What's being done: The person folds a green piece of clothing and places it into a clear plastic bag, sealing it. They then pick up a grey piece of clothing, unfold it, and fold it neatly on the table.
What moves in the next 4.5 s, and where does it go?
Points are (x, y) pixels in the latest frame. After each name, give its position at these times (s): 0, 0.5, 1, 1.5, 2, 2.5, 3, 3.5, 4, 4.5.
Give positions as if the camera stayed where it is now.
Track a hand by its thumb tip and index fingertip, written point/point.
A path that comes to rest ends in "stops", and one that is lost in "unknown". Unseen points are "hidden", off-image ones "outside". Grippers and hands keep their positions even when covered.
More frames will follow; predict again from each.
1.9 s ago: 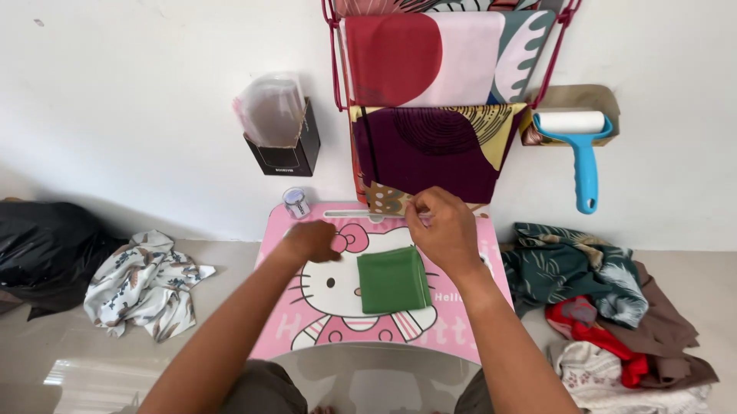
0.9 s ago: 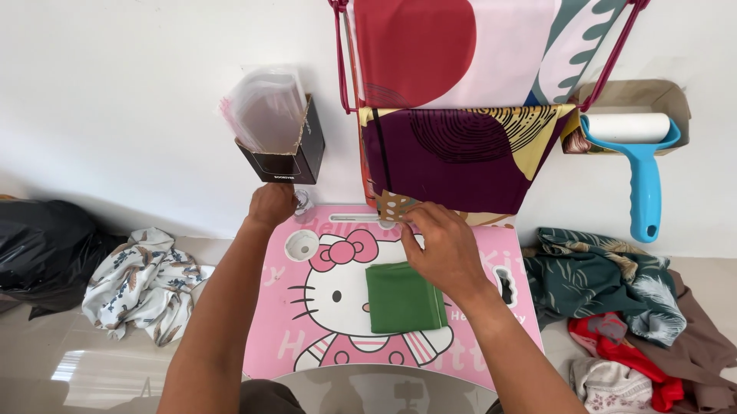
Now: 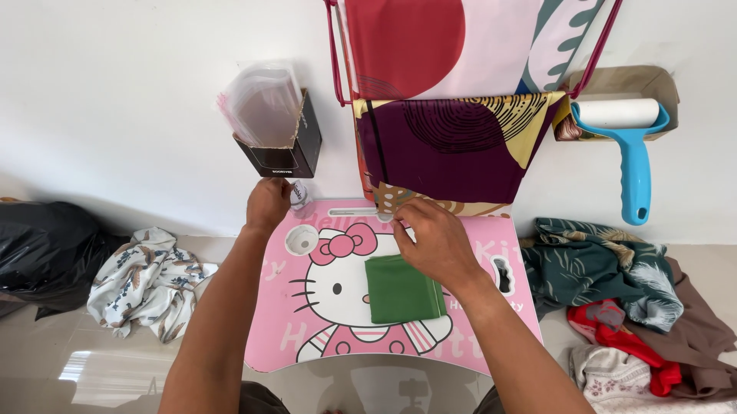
white hijabku label: hidden (346, 220) (401, 240) (405, 268) stops
clear plastic bag: hidden hidden hidden hidden hidden hidden hidden (263, 99) (291, 106) (380, 221)
left hand: (288, 188)/(286, 190) (329, 227)/(329, 220) (380, 309)/(377, 291) (378, 350)/(388, 317) (365, 337)/(375, 307) (360, 317)/(365, 288) (272, 152)/(270, 146) (248, 82)/(244, 81) (305, 52)/(320, 49) (432, 327)/(428, 313)
right hand: (398, 224)/(399, 227) (379, 241)/(385, 213) (409, 237)/(407, 226) (411, 266)/(410, 259) (413, 259)/(413, 252) (437, 214)/(431, 228) (437, 204)/(437, 221) (431, 209)/(438, 227) (431, 206)/(427, 210) (406, 224)/(409, 213)

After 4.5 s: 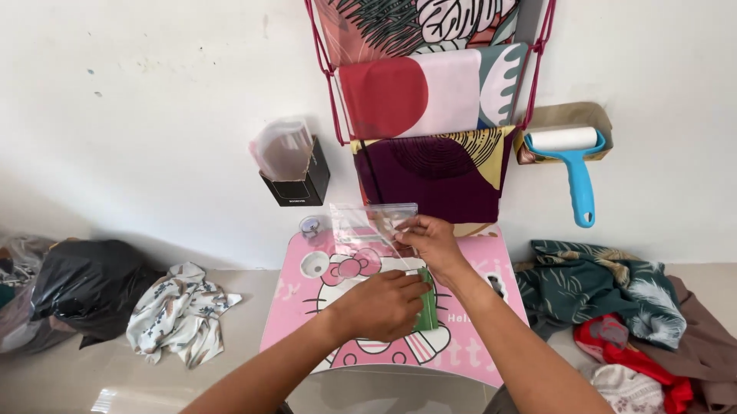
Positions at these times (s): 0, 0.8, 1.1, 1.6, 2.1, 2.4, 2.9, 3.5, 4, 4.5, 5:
folded green cloth: (424, 301) (424, 301) (424, 301) (424, 301) (424, 301) (424, 301) (424, 301) (424, 301) (424, 301) (401, 303) (411, 296)
clear plastic bag: (374, 233) (327, 203) (309, 197) (288, 224) (265, 227) (261, 209) (297, 217) (309, 250) (307, 261) (312, 271) (304, 282)
left hand: (415, 315)/(413, 305) (359, 232)/(359, 226) (354, 236)/(354, 229) (337, 247)/(329, 242) (347, 254)/(346, 252) (363, 264)/(349, 237) (352, 259)/(380, 277) (336, 287)/(352, 290) (334, 293)/(350, 300) (349, 298)/(352, 316) (383, 337)/(374, 334)
right hand: (396, 236)/(398, 226) (388, 224)/(389, 211) (387, 223)/(391, 210) (377, 221)/(385, 203) (352, 239)/(361, 234) (378, 228)/(380, 224) (391, 234)/(395, 234) (394, 277)/(386, 255) (397, 286)/(397, 268) (402, 289)/(407, 277) (412, 283)/(419, 273)

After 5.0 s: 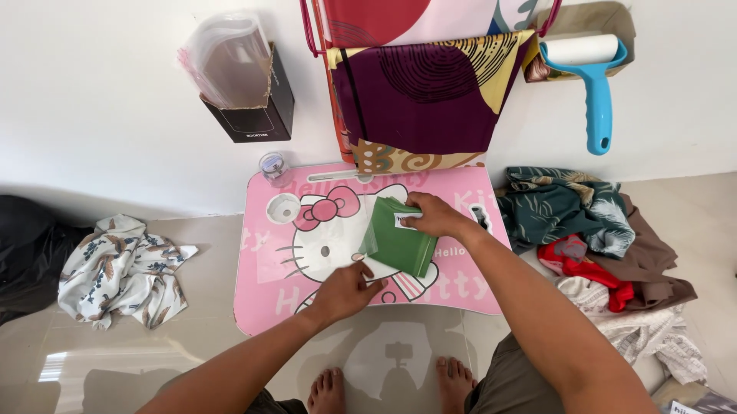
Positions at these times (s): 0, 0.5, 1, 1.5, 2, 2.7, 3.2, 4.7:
folded green cloth: (401, 237) (404, 236) (396, 228) (381, 211) (369, 204) (371, 206) stops
white hijabku label: (407, 220) (411, 226) (403, 210) (389, 193) (377, 189) (378, 210) hidden hidden
clear plastic bag: (317, 253) (267, 276) stops
left hand: (382, 286)/(370, 282) (398, 257)/(370, 194) (399, 220)/(394, 208) (382, 201)/(375, 188) (367, 195)/(361, 183) (348, 203)/(351, 186) (343, 205)/(349, 196) (335, 207)/(344, 205)
right hand: (404, 224)/(408, 213) (409, 226)/(408, 218) (397, 214)/(395, 184) (396, 213)/(389, 186) (379, 198)/(379, 175) (388, 201)/(384, 192) (402, 200)/(388, 200) (401, 230)/(361, 215)

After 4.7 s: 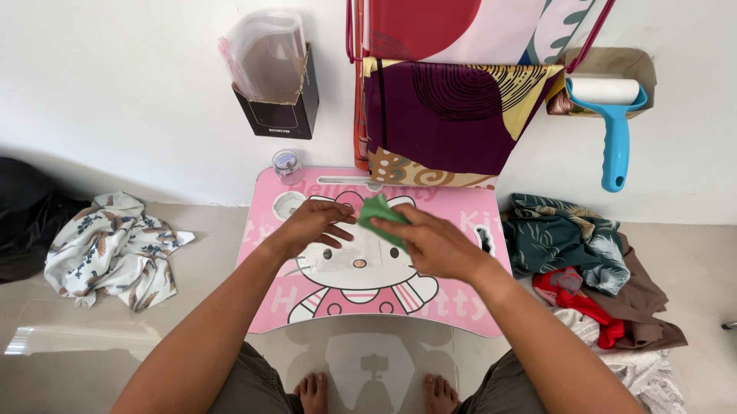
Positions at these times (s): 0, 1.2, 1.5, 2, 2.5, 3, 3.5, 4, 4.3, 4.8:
folded green cloth: (386, 222) (401, 233) (398, 238) (402, 245) (417, 248) (417, 245) (405, 249) (411, 228) (421, 220) (397, 233)
clear plastic bag: (328, 251) (324, 255) (324, 256) (326, 251) (339, 236) (347, 225) (342, 218) (351, 194) (367, 185) (369, 207)
left hand: (346, 214)/(354, 213) (355, 244)/(359, 241) (357, 242)/(361, 241) (361, 234)/(364, 231) (374, 231)/(380, 226) (383, 241)/(390, 235) (378, 253)/(385, 247) (387, 242)/(393, 223) (378, 233)/(355, 212) (360, 213)/(369, 221)
right hand: (412, 245)/(373, 225) (420, 247)/(391, 229) (417, 252)/(388, 236) (416, 255)/(389, 238) (421, 250)/(398, 228) (419, 247)/(397, 221) (395, 239)/(389, 223) (402, 229)/(402, 198) (415, 229)/(413, 195) (399, 247)/(383, 223)

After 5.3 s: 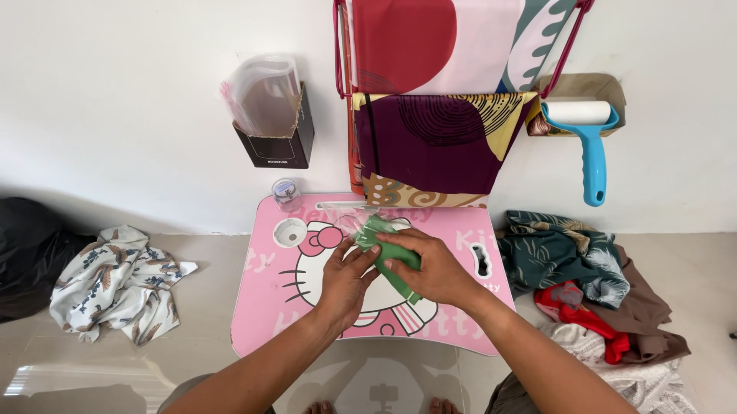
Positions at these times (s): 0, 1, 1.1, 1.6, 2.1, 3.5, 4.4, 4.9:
left hand: (382, 246)/(358, 236) (376, 249)/(385, 244) (371, 240)/(385, 241) (368, 231)/(374, 232) (368, 232)/(372, 234) (382, 244)/(380, 230) (380, 250)/(378, 234) (383, 240)/(382, 231)
right hand: (388, 262)/(374, 235) (400, 260)/(385, 241) (401, 259)/(388, 239) (394, 270)/(387, 236) (398, 269)/(385, 236) (407, 264)/(386, 237) (411, 257)/(392, 226) (400, 258)/(387, 230)

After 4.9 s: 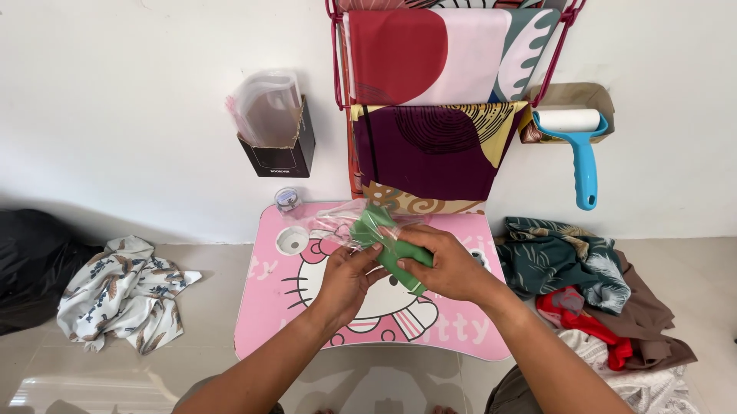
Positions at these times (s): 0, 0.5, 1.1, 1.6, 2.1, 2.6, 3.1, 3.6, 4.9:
folded green cloth: (391, 246) (388, 223) (389, 220) (377, 233) (367, 220) (361, 222) (356, 229) (361, 237) (357, 227)
clear plastic bag: (355, 223) (342, 203) (357, 204) (352, 217) (355, 213) (366, 226) (364, 238) (367, 240) (365, 231)
left hand: (382, 245)/(381, 237) (384, 234)/(371, 217) (394, 243)/(358, 201) (351, 211)/(354, 202) (368, 215)/(365, 202) (364, 213)/(368, 201) (340, 211)/(363, 212) (345, 208)/(367, 205) (325, 204)/(359, 197)
right hand: (398, 262)/(385, 235) (401, 251)/(384, 224) (399, 241)/(385, 217) (397, 255)/(373, 231) (394, 250)/(375, 239) (388, 254)/(360, 239) (364, 269)/(360, 226) (373, 283)/(360, 238) (382, 264)/(365, 234)

